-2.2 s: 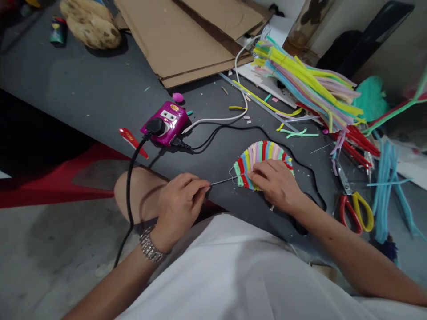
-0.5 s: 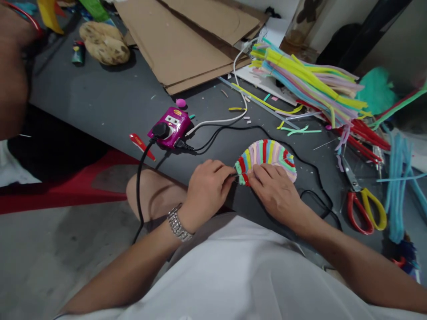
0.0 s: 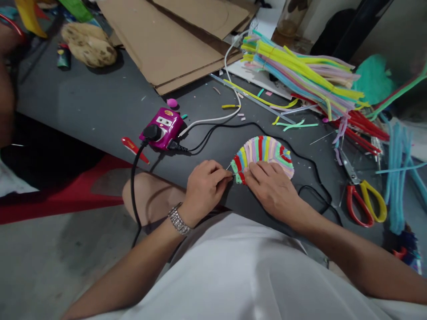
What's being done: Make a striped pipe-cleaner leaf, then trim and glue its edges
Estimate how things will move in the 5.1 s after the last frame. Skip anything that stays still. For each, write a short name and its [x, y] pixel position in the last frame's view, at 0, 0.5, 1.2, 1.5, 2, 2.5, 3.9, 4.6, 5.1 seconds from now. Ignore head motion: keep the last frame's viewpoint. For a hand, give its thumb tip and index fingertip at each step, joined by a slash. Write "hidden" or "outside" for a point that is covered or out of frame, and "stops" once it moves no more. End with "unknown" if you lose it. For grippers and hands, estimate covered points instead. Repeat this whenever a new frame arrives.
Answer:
left hand: [228, 174]/[232, 177] [228, 174]/[232, 178] [225, 176]/[232, 176] [225, 176]/[231, 176] [227, 175]/[229, 177] [228, 177]/[232, 175] [232, 178]/[232, 183] [239, 177]/[232, 181] [236, 176]/[233, 181]
right hand: [253, 181]/[246, 175] [251, 185]/[241, 172] [249, 184]/[241, 174] [249, 184]/[241, 174] [248, 184]/[241, 173] [248, 184]/[241, 173] [249, 184]/[242, 177] [251, 182]/[239, 170] [247, 181]/[238, 171]

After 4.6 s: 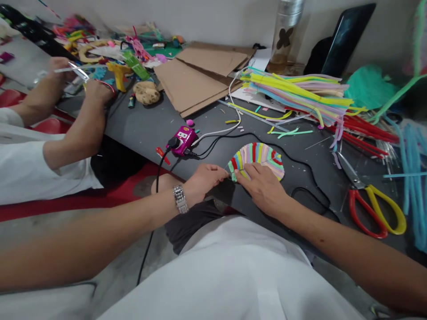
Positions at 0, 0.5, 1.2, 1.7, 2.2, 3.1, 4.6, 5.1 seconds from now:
striped pipe-cleaner leaf: [258, 164] [255, 161] [254, 161] [253, 159] [252, 154] [266, 158] [259, 155] [252, 157]
left hand: [231, 175]/[226, 179] [230, 174]/[227, 179] [227, 174]/[227, 178] [224, 174]/[226, 176] [228, 173]/[229, 176] [235, 173]/[235, 175] [230, 167]/[229, 170] [225, 168]/[226, 173]
right hand: [246, 182]/[236, 172] [240, 180]/[234, 172] [238, 181]/[232, 173] [228, 176]/[229, 177] [229, 174]/[231, 178] [236, 165]/[231, 169] [232, 172]/[233, 175] [242, 163]/[239, 166]

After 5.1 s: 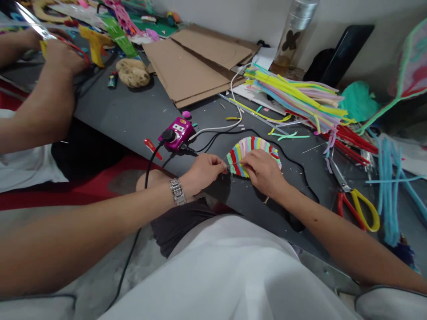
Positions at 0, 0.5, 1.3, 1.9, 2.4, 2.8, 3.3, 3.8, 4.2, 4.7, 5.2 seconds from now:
striped pipe-cleaner leaf: [254, 157] [252, 159] [253, 161] [251, 160] [250, 160] [249, 160] stops
left hand: [227, 167]/[227, 172] [223, 170]/[223, 175] [217, 174]/[220, 172] stops
right hand: [244, 163]/[240, 166] [241, 168]/[234, 170] [237, 177]/[232, 173] [235, 181]/[228, 171] [231, 178]/[230, 176] [228, 176]/[230, 180] [229, 178]/[229, 181] [225, 174]/[229, 178] [225, 173]/[227, 178] stops

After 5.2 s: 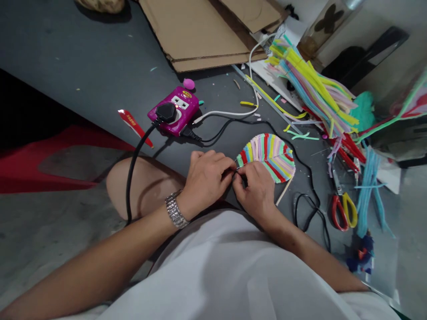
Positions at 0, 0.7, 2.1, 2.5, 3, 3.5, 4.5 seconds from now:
left hand: [233, 171]/[234, 174] [232, 170]/[233, 174] [229, 171]/[232, 175] [228, 172]/[231, 171] [206, 180]/[207, 175] [219, 176]/[224, 175] [232, 171]/[233, 174]
right hand: [239, 173]/[237, 178] [242, 174]/[239, 168] [251, 183]/[239, 171] [249, 181]/[241, 171] [253, 181]/[240, 171] stops

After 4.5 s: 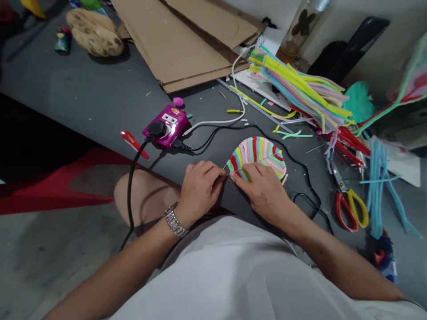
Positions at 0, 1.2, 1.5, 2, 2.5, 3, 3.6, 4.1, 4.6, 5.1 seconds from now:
right hand: [244, 184]/[230, 174] [245, 186]/[230, 174] [245, 186]/[230, 174] [244, 186]/[233, 176] [236, 180]/[233, 179] [230, 178]/[233, 181] stops

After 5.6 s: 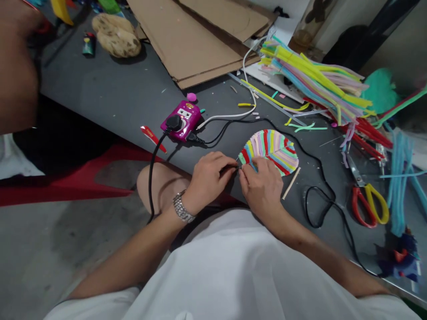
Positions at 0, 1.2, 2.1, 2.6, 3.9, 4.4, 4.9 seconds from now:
striped pipe-cleaner leaf: [269, 154] [270, 153] [270, 153] [270, 153] [277, 158] [275, 157] [272, 156]
blue hot glue gun: [403, 258] [403, 258] [403, 258] [403, 258] [403, 258] [402, 262] outside
left hand: [233, 166]/[238, 166] [234, 167]/[238, 168] [232, 172]/[239, 172] [234, 173]/[238, 175] [235, 182]/[239, 179] unknown
right hand: [244, 169]/[245, 174] [244, 169]/[245, 174] [244, 168]/[246, 173] [246, 169]/[245, 172] [348, 190]/[342, 180] [420, 273]/[397, 292] outside

